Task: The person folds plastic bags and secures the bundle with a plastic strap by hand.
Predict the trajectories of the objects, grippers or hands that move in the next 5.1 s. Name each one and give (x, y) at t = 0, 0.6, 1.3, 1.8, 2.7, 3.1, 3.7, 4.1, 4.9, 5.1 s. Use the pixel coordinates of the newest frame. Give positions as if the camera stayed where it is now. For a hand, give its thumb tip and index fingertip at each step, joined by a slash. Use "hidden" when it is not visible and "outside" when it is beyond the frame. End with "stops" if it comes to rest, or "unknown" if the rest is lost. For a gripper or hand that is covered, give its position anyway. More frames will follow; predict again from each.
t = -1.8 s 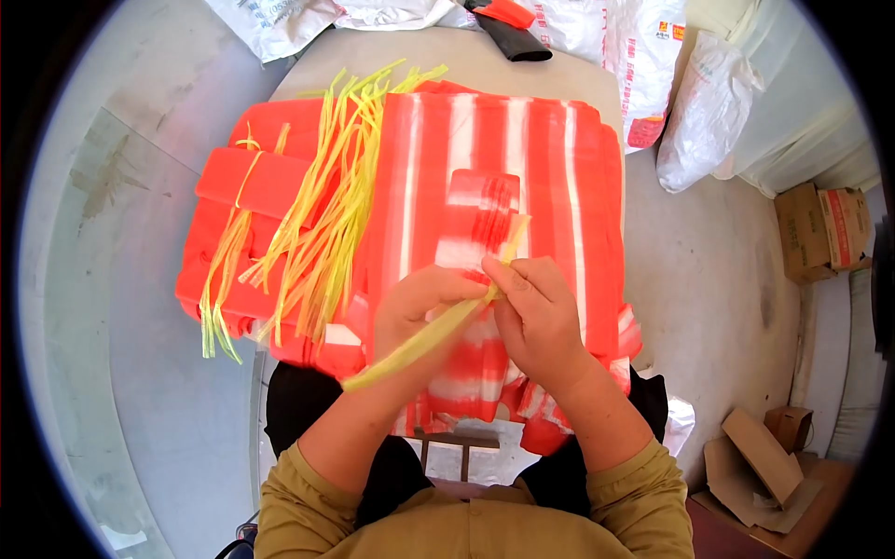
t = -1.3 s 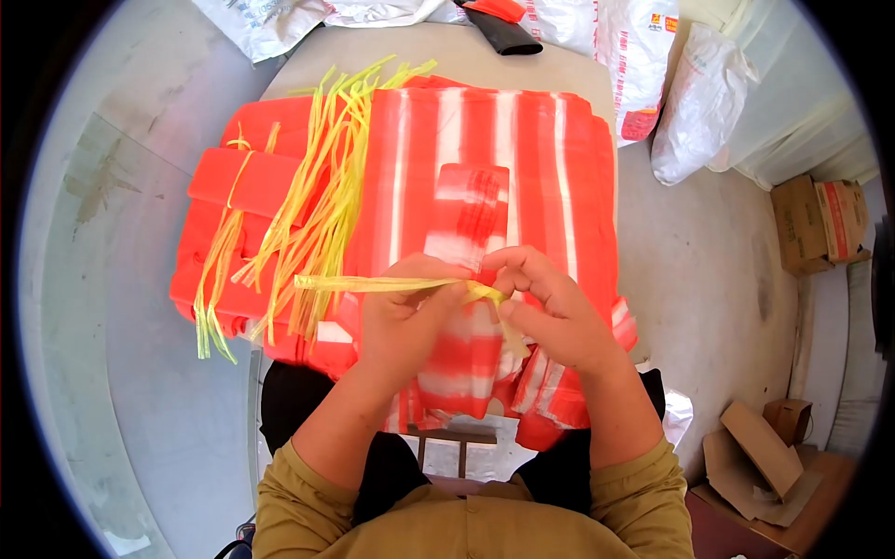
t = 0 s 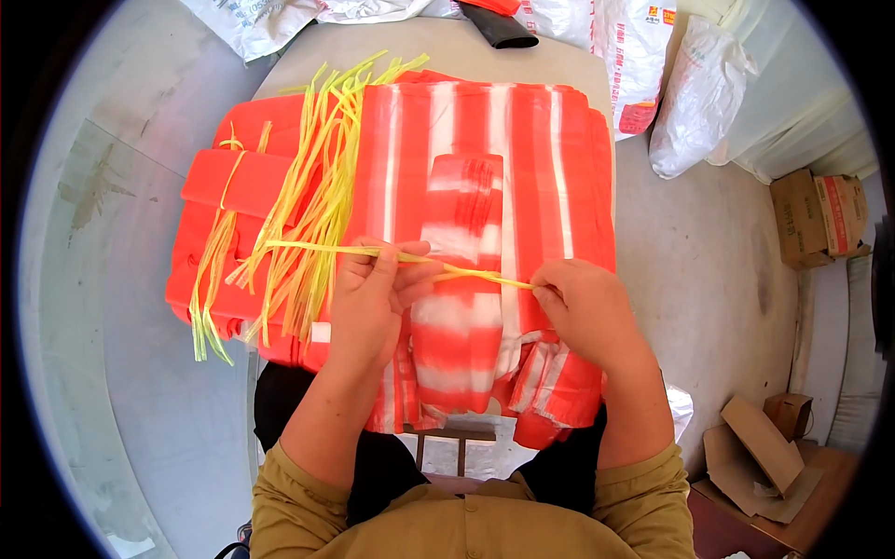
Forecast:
yellow plastic strap: (456, 271) (457, 271) (467, 277) (470, 290) (470, 288) (471, 292) (468, 293) (476, 298) (462, 293) (466, 294)
left hand: (384, 246)/(399, 246) (402, 252)/(416, 248) (463, 286)/(459, 265) (460, 293)/(453, 294) (463, 299)/(459, 291) (458, 296)/(454, 287) (441, 289)/(443, 279) (430, 273)/(421, 249) (451, 313)/(453, 271) (451, 309)/(450, 265)
right hand: (545, 290)/(544, 287) (506, 277)/(488, 278) (468, 292)/(466, 291) (471, 307)/(473, 285) (481, 298)/(474, 279) (478, 300)/(472, 279) (483, 314)/(475, 307) (508, 308)/(505, 264) (505, 286)/(523, 230) (494, 295)/(517, 230)

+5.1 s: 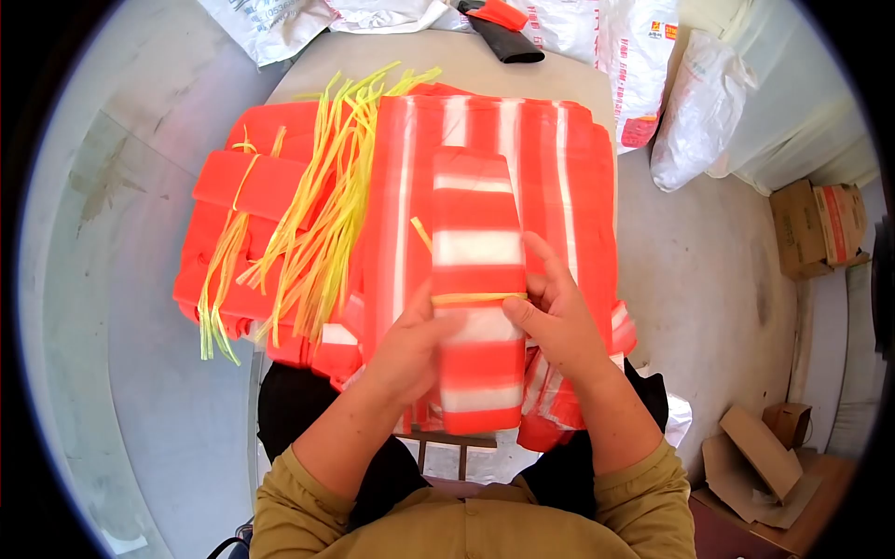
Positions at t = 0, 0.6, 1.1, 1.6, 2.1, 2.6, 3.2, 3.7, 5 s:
red and white striped plastic bag bundle: (478, 291) (490, 296) (505, 285) (508, 295) (528, 357) (701, 453) (661, 469) (625, 451) (641, 443)
yellow plastic strap: (477, 298) (489, 298) (501, 281) (509, 285) (528, 348) (704, 443) (666, 462) (625, 451) hidden
left hand: (463, 311)/(461, 271) (473, 307)/(472, 278) (495, 341)/(486, 311) (497, 358)/(484, 314) (541, 434)/(510, 367) (539, 543)/(570, 500) (483, 483)/(489, 445) (481, 471)/(489, 445) (405, 437)/(428, 419)
right hand: (503, 298)/(524, 239) (514, 291)/(530, 237) (541, 273)/(566, 214) (555, 247)/(552, 210) (549, 413)/(559, 343) (693, 488)/(710, 447) (656, 487)/(669, 469) (610, 476)/(615, 470) (658, 429)/(658, 422)

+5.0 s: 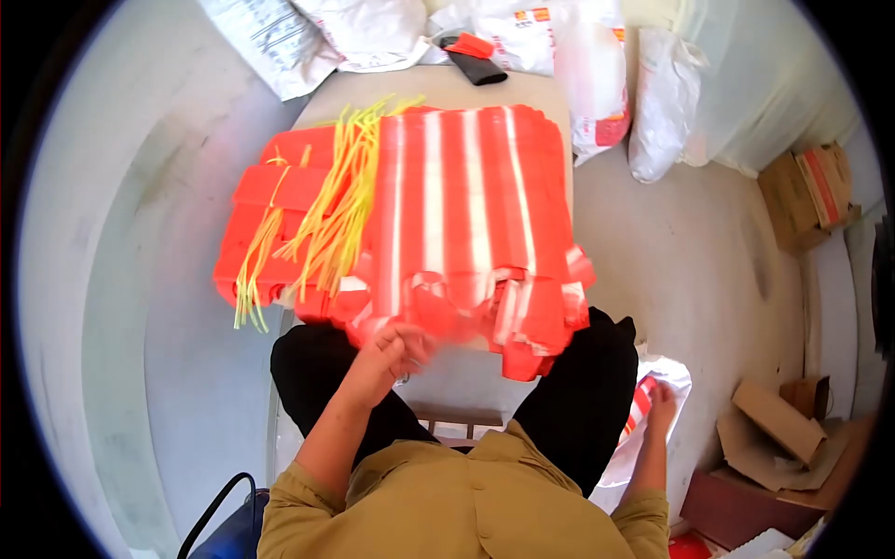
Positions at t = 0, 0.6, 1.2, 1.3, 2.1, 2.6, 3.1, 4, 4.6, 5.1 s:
red and white striped plastic bag bundle: (468, 210) (467, 206) (472, 207) (470, 204) (464, 189) (467, 193) (470, 206) (473, 217) (470, 215) (471, 209)
left hand: (398, 338)/(418, 333) (319, 328)/(337, 329) (336, 324)/(358, 322) (335, 324)/(355, 320) (351, 220)/(370, 206) (359, 273)/(363, 257) (371, 315)/(364, 291) (447, 276)/(449, 248) (443, 303)/(451, 282) (437, 272)/(437, 271)
right hand: (654, 387)/(655, 382) (480, 311)/(465, 284) (473, 275)/(473, 267) (474, 261)/(471, 255) (490, 227)/(481, 232) (490, 237)/(482, 244) (476, 299)/(471, 294) (454, 326)/(449, 315) (463, 307)/(458, 296) (533, 273)/(544, 243)

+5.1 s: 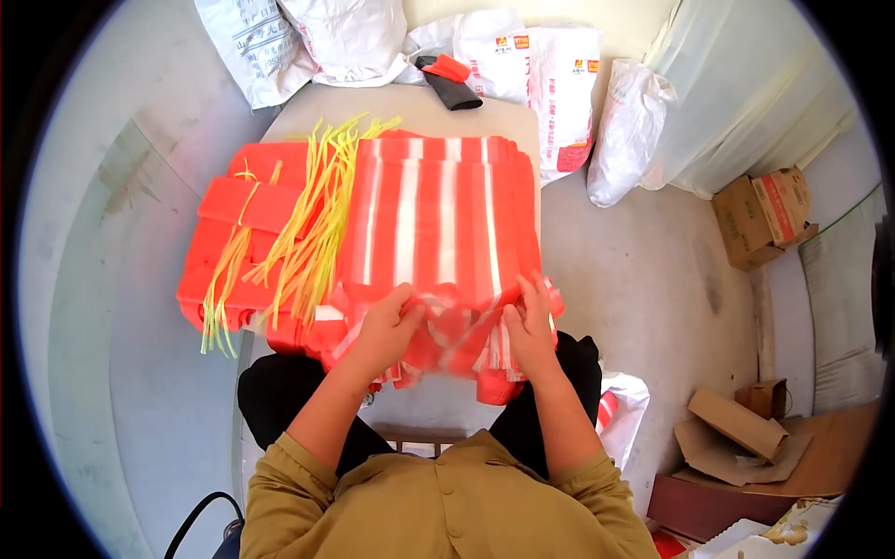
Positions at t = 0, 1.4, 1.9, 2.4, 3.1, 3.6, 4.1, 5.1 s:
red and white striped plastic bag bundle: (442, 238) (434, 242) (433, 238) (433, 239) (434, 236) (435, 238) (435, 236) (429, 258)
left hand: (420, 307)/(420, 305) (439, 357)/(436, 343) (438, 343)/(438, 330) (436, 357)/(439, 343) (436, 327)/(437, 314) (430, 301)/(428, 293) (418, 318)/(426, 292) (372, 322)/(364, 320)
right hand: (510, 307)/(519, 278) (470, 326)/(450, 303) (465, 308)/(444, 285) (453, 301)/(437, 284) (442, 296)/(434, 279) (451, 328)/(444, 317) (457, 316)/(445, 297) (471, 306)/(456, 305)

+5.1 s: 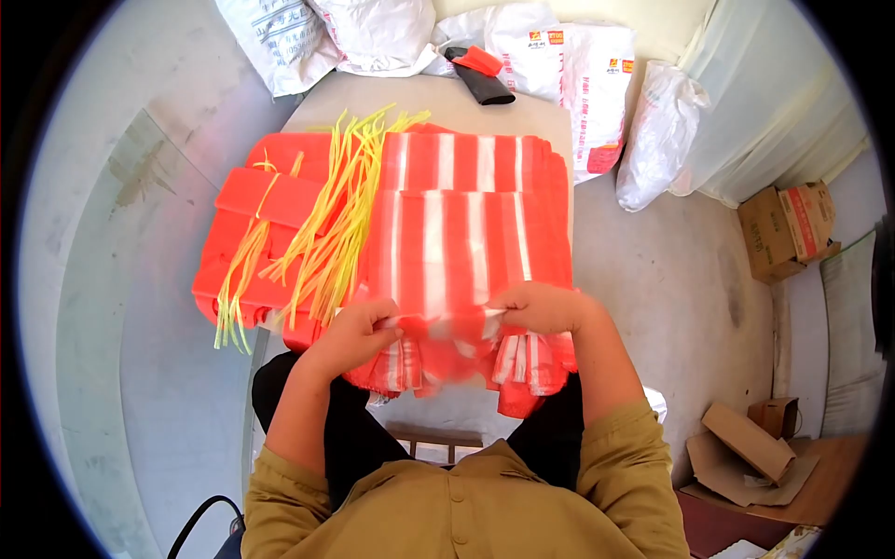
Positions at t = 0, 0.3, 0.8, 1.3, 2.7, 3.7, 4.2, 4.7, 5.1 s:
red and white striped plastic bag bundle: (459, 266) (454, 265) (453, 268) (453, 276) (450, 285) (452, 297) stops
left hand: (396, 331)/(386, 329) (386, 332)/(377, 331) (380, 329)/(374, 330) (364, 347)/(370, 339) (382, 365)/(387, 353) (382, 326)/(377, 330) (381, 324)/(379, 329) (382, 326)/(377, 330) (394, 340)/(375, 307)
right hand: (500, 319)/(485, 316) (503, 334)/(484, 322) (528, 349)/(526, 338) (537, 352)/(525, 338) (517, 367)/(489, 347) (537, 326)/(536, 310) (544, 316)/(540, 309) (528, 334)/(539, 340) (496, 376)/(478, 333)

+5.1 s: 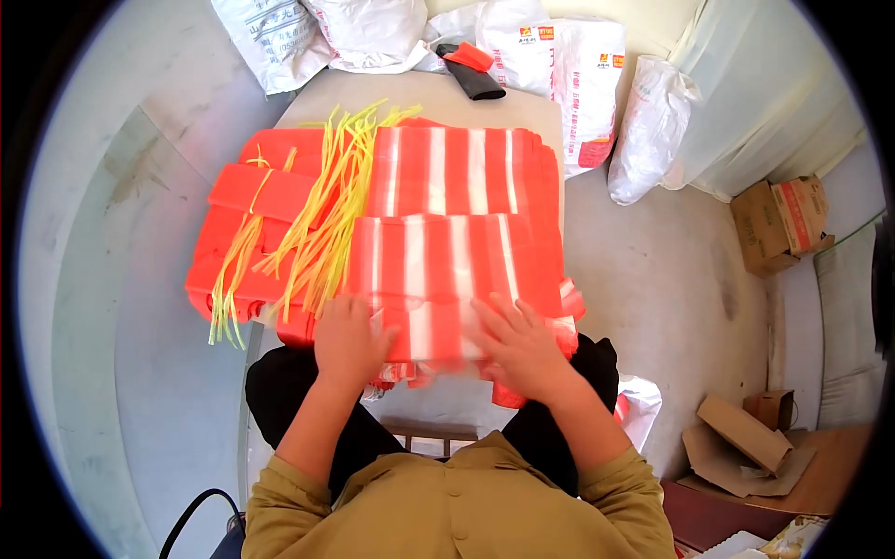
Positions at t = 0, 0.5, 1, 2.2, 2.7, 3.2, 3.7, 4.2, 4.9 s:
red and white striped plastic bag bundle: (445, 291) (441, 284) (438, 299) (452, 313) (452, 311) (465, 309) (470, 292) (463, 302) (459, 303)
left hand: (387, 330)/(367, 297) (409, 355)/(419, 316) (382, 322)/(371, 305) (433, 338)/(445, 295) (442, 337)/(446, 293) (401, 324)/(414, 297) (458, 347)/(449, 314) (463, 364)/(445, 331) (467, 371)/(441, 336)
right hand: (489, 365)/(470, 321) (492, 356)/(466, 318) (498, 288)/(504, 282) (472, 332)/(459, 296) (464, 333)/(455, 297) (531, 319)/(522, 298) (517, 308)/(532, 268) (470, 330)/(481, 287) (460, 277)/(457, 246)

